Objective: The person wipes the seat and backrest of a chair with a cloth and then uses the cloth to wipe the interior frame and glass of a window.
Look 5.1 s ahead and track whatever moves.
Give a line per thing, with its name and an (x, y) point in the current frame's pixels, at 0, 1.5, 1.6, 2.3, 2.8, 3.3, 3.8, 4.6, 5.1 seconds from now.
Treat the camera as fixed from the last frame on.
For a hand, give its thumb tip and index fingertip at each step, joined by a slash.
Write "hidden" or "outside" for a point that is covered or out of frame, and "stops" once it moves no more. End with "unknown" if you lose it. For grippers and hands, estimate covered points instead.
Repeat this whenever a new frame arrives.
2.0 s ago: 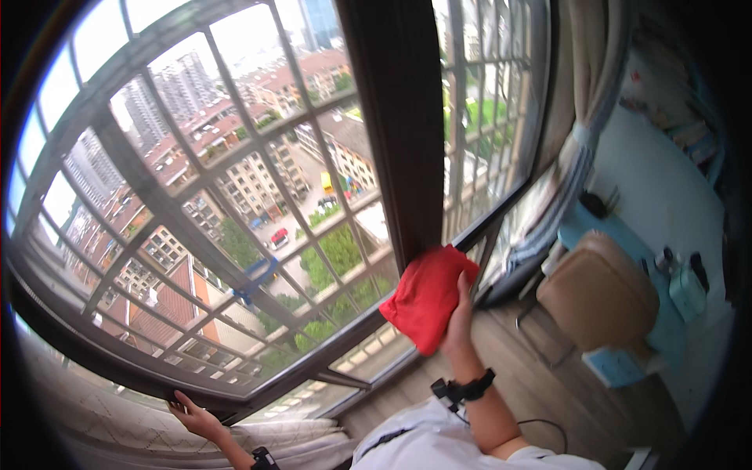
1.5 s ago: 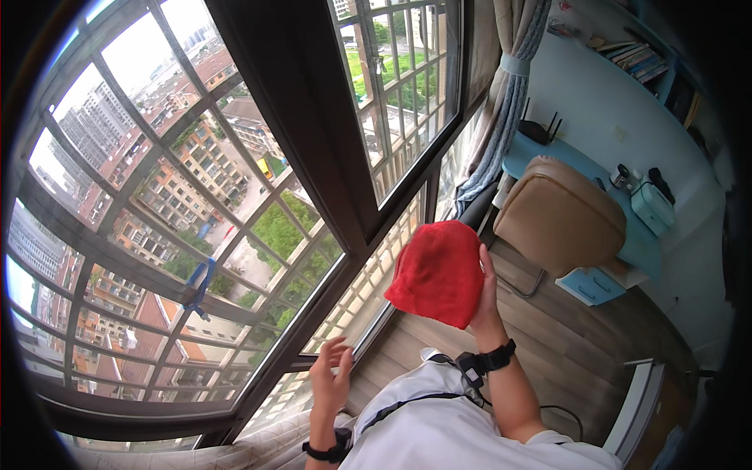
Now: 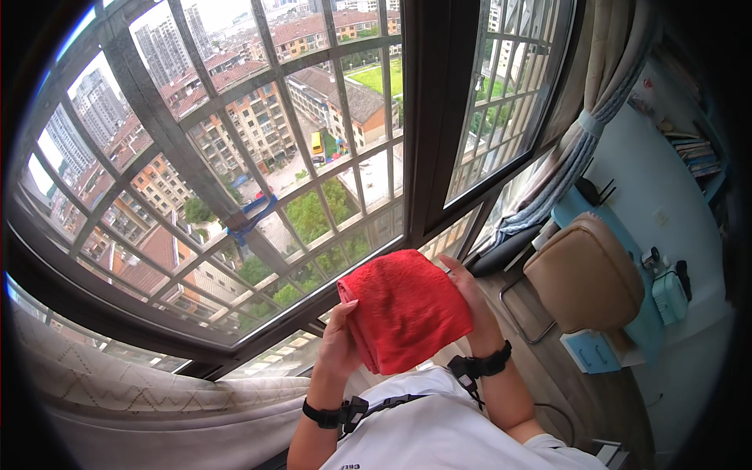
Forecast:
red cloth: (404, 310) (439, 174) (438, 122) (392, 210) (381, 75) (395, 275) (373, 130) (381, 114) (391, 257)
left hand: (348, 296)/(376, 285) (349, 284)/(409, 273) (345, 291)/(402, 280) (319, 315)/(354, 304) (335, 324)/(365, 314) (328, 340)/(352, 333) (328, 339)/(351, 330) (334, 324)/(358, 318) (331, 332)/(354, 325)
right hand: (444, 253)/(414, 268) (457, 140)/(461, 118) (454, 82)/(460, 67) (402, 176)/(419, 167) (402, 25)/(426, 21) (402, 246)/(409, 243) (388, 80)/(407, 78) (396, 82)/(407, 73) (402, 234)/(410, 228)

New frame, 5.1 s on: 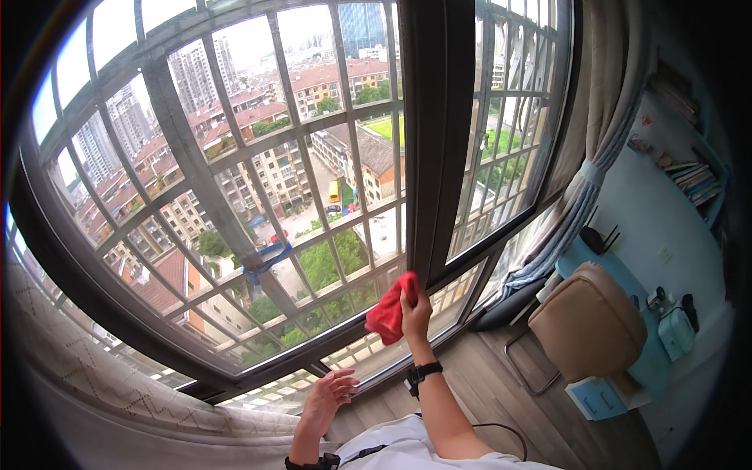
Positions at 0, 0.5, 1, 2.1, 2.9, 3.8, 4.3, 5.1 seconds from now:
red cloth: (391, 309) (387, 328) (285, 389) (405, 328) (230, 407) (254, 401) (119, 319) (268, 398)
left hand: (329, 372)/(351, 368) (334, 388)/(356, 386) (263, 439)/(280, 431) (330, 388)/(350, 385) (250, 464)/(263, 453) (260, 434)/(275, 426) (253, 430)/(268, 421) (269, 438)/(284, 431)
right hand: (402, 288)/(411, 282) (396, 300)/(400, 303) (282, 369)/(290, 359) (405, 304)/(411, 299) (217, 384)/(221, 372) (246, 392)/(243, 376) (103, 296)/(102, 269) (258, 383)/(258, 370)

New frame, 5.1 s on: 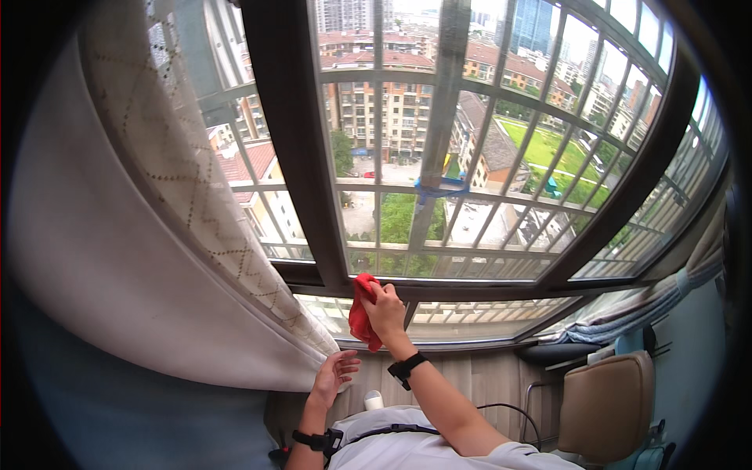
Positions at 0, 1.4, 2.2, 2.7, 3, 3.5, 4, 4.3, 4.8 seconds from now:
red cloth: (363, 311) (362, 118) (380, 116) (429, 282) (513, 206) (537, 252) (592, 168) (542, 208) (517, 249)
left hand: (338, 350)/(355, 350) (338, 339)/(354, 337) (371, 329)/(386, 331) (397, 327)/(411, 330) (420, 331)/(429, 334) (446, 337)/(454, 341) (457, 345)/(463, 349) (433, 342)/(441, 346) (373, 329)/(382, 334)
right hand: (363, 293)/(370, 281) (360, 81)/(384, 48) (384, 83)/(408, 63) (428, 275)/(434, 261) (511, 189)/(525, 166) (544, 245)/(556, 230) (600, 146)/(613, 129) (547, 195)/(572, 173) (536, 225)/(545, 226)

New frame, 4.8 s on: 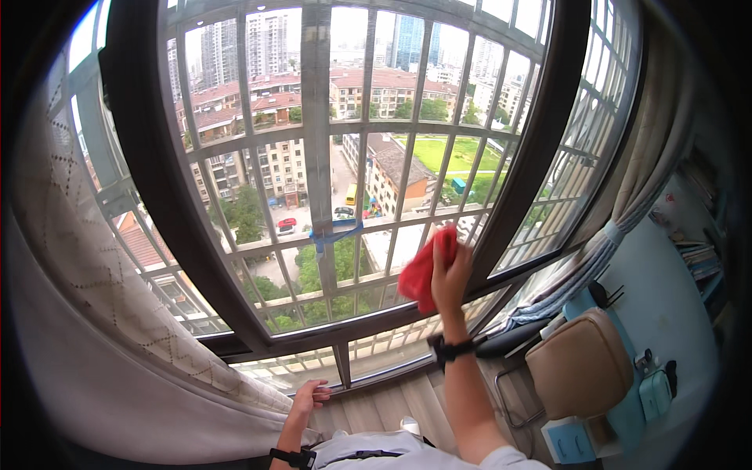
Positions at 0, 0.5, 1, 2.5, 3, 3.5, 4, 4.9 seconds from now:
red cloth: (424, 269) (398, 190) (411, 308) (413, 226) (392, 250) (379, 320) (330, 141) (363, 296)
left hand: (315, 378)/(327, 380) (297, 383)/(309, 384) (300, 393)/(310, 395) (312, 385)/(321, 389) (304, 382)/(314, 385) (311, 397)/(316, 401) (296, 380)/(307, 382) (299, 399)/(306, 402)
right hand: (436, 242)/(447, 239) (434, 144)/(463, 143) (437, 285)/(452, 289) (443, 179)/(462, 177) (423, 220)/(443, 218) (409, 301)/(422, 305) (360, 78)/(406, 81) (378, 271)/(398, 271)

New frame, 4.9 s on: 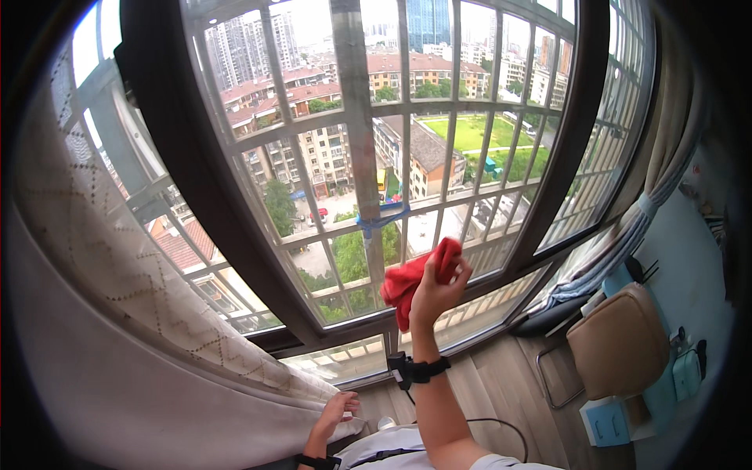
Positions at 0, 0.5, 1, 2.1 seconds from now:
red cloth: (417, 281) (333, 214) (376, 326) (361, 329)
right hand: (431, 255)/(451, 253) (356, 183)/(391, 168) (394, 308)/(409, 306) (372, 315)/(390, 309)

